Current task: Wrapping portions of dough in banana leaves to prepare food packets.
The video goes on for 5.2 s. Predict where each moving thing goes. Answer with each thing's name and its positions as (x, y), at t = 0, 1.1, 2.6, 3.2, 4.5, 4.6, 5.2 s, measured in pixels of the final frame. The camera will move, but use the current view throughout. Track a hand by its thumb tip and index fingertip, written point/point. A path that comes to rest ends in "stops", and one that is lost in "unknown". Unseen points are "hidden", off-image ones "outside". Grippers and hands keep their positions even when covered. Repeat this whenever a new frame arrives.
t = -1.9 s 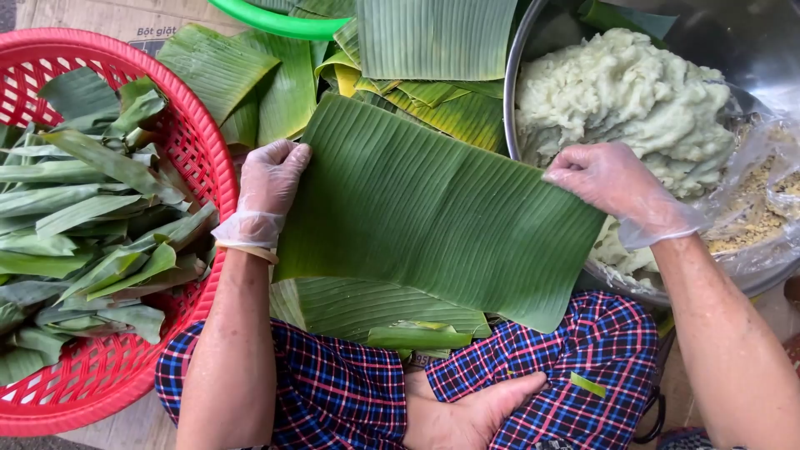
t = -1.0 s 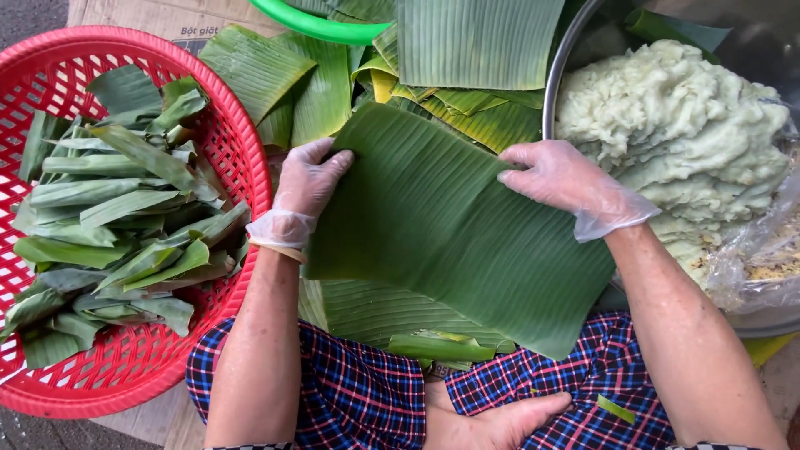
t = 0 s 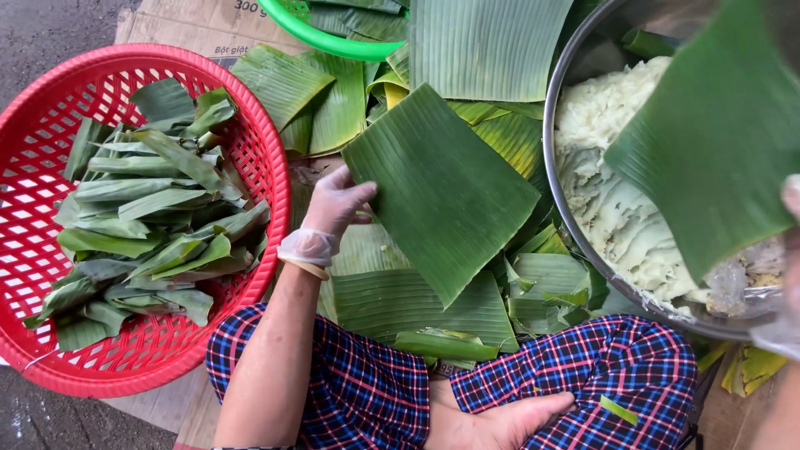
banana leaf wrapper: (440, 191) (447, 191) (451, 227) (438, 210) (473, 203) (467, 193) (481, 210)
black scissors: hidden hidden hidden (683, 409) (515, 298) (505, 286) (510, 245)
left hand: (372, 190)/(373, 168) (389, 176)/(383, 155) (377, 214)/(375, 218) (346, 208)/(335, 215) (393, 215)/(382, 225) (386, 209)/(375, 220) (406, 212)/(394, 223)
right hand: (786, 200)/(794, 179) (604, 270)/(642, 216) (710, 370)/(718, 355) (654, 445)/outside (517, 339)/(464, 295) (505, 323)/(464, 294) (504, 280)/(460, 269)

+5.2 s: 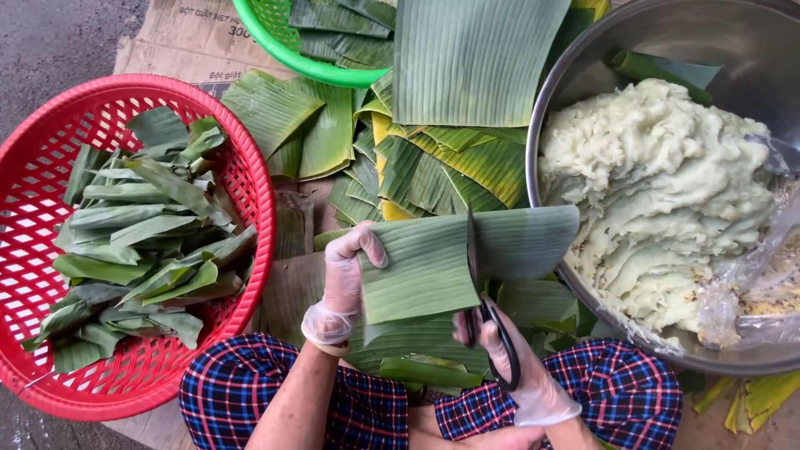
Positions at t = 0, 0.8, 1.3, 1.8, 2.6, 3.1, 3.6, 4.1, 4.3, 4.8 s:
banana leaf wrapper: (462, 256) (647, 192) (647, 192) (647, 192) (647, 192) (647, 192) (647, 192) (577, 203) (576, 178) (583, 182)
small banana leaf piece: hidden (598, 255) (598, 255) (598, 255) (598, 255) (598, 255) (598, 255) (572, 258) (581, 252) (725, 141)
stacked banana leaf squares: hidden (580, 282) (580, 282) (580, 282) (580, 282) (499, 226) (497, 179) (472, 146) (486, 232) (486, 232)
black scissors: (482, 304) outside stops
left hand: (389, 254)/(376, 266) (545, 249)/(527, 171) unknown

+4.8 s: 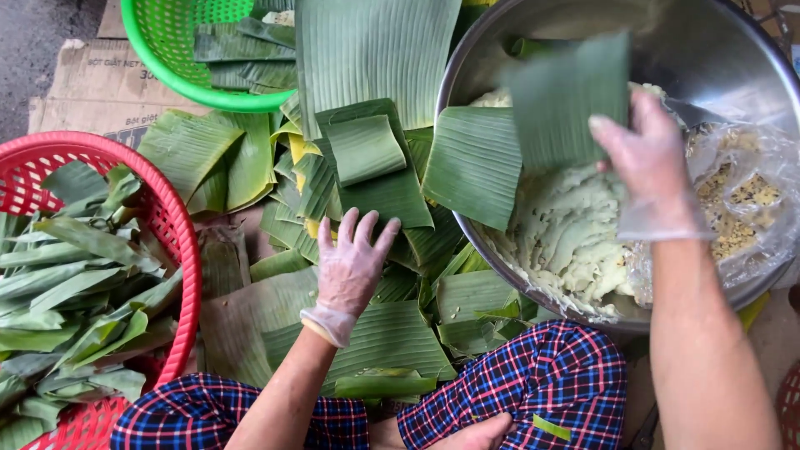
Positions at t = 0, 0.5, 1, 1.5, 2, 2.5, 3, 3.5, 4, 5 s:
banana leaf wrapper: (475, 162) (458, 156) (379, 168) stops
small banana leaf piece: (569, 103) (496, 71) stops
portion of pale dough: hidden hidden hidden hidden hidden hidden hidden hidden (506, 242) (540, 257)
left hand: (378, 246)/(393, 217) (375, 268)/(380, 245) (360, 273)/(361, 247) (373, 268)/(382, 248) (380, 265)/(386, 250) (389, 286)/(396, 269) (394, 279)/(402, 267) (399, 292)/(412, 276) (411, 293)/(424, 284) (426, 306)/(439, 294)
right hand: (597, 129)/(603, 90) (478, 191)/(482, 172) (495, 199)/(493, 176) (511, 207)/(501, 184) (468, 216)/(465, 224) (484, 196)/(474, 165) (519, 242)/(472, 208) (491, 236)/(493, 246) (511, 241)/(512, 231) (547, 258)/(564, 272)

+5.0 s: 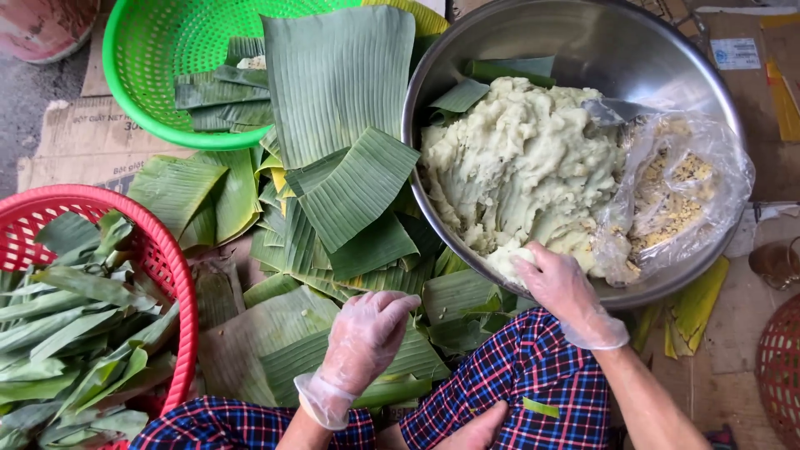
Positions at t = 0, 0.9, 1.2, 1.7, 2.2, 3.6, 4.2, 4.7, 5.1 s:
portion of pale dough: (510, 262) (512, 274) (418, 263) (365, 270) (379, 268) (363, 289) (348, 280) (369, 280) (390, 280)
left hand: (405, 314)/(416, 301) (443, 318)/(450, 307) (377, 254)/(402, 229) (337, 251)/(342, 228) (377, 270)/(385, 235) (340, 260)/(372, 233) (355, 274)/(362, 259) (367, 286)/(378, 264) (384, 272)/(392, 260)
right hand: (517, 263)/(533, 274) (503, 276)/(505, 278) (416, 248)/(417, 219) (380, 275)/(372, 226) (384, 271)/(378, 262) (353, 289)/(345, 255) (620, 238)/(614, 219) (663, 157)/(671, 148) (664, 187)/(654, 172)

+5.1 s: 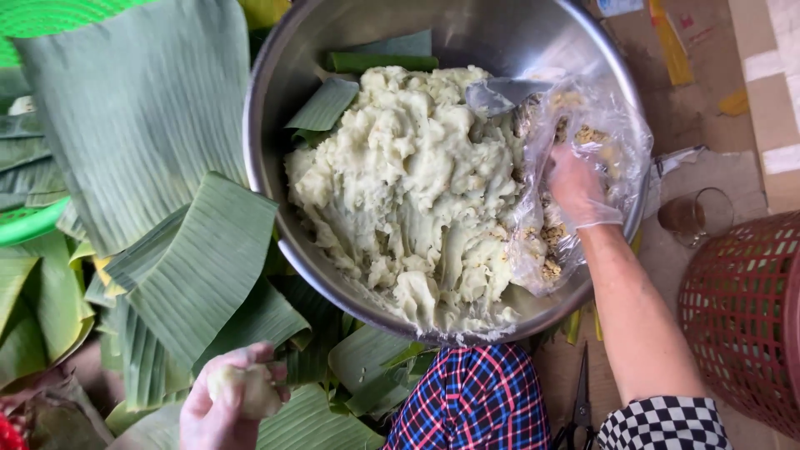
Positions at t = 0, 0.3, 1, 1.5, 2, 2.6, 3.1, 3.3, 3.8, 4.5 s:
portion of pale dough: (246, 389) (196, 404) (358, 263) (368, 256) (367, 267) (375, 255) (379, 249) (384, 252) (389, 259) (360, 295)
left hand: (232, 384)/(247, 356) (185, 383)/(198, 357) (328, 243)/(351, 226) (350, 250)/(365, 223) (324, 240)/(350, 220) (366, 238)/(367, 223) (339, 226)/(360, 213) (344, 229)/(365, 215) (372, 236)/(378, 223) (331, 244)/(357, 217)
right hand: (555, 173)/(544, 153) (568, 173)/(566, 163) (357, 279)/(348, 279) (392, 257)/(385, 216) (398, 277)/(406, 242) (379, 262)/(382, 250) (568, 213)/(556, 205) (539, 168)/(546, 169) (398, 262)/(395, 260) (357, 303)/(336, 260)

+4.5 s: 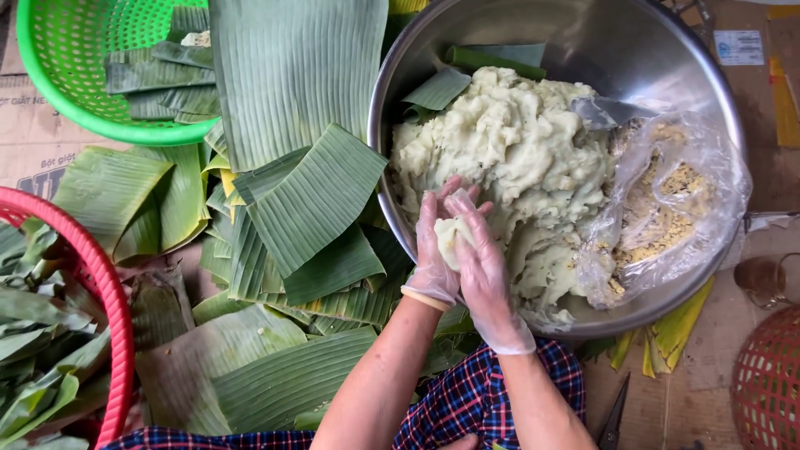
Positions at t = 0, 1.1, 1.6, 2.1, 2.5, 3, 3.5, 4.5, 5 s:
banana leaf wrapper: (318, 198) (331, 208) (292, 241) (257, 270) (251, 269) (244, 269) (284, 266) (267, 289) (269, 282)
portion of pale dough: (452, 240) (354, 255) (256, 284) (260, 295) (249, 304) (249, 293) hidden hidden hidden
left hand: (431, 195)/(455, 179) (300, 232)/(261, 212) (228, 250)/(255, 250) (225, 263)/(265, 263) (202, 270)/(266, 247) (207, 266)/(249, 283) (244, 236)/(252, 242) (240, 281)/(239, 263) (227, 261)/(231, 249)
right hand: (461, 237)/(454, 195) (346, 246)/(351, 206) (255, 273)/(245, 238) (266, 296)/(240, 266) (258, 335)/(225, 298) (252, 329)/(225, 280) (276, 305)/(286, 275) (270, 324)/(278, 291) (267, 319)/(286, 286)

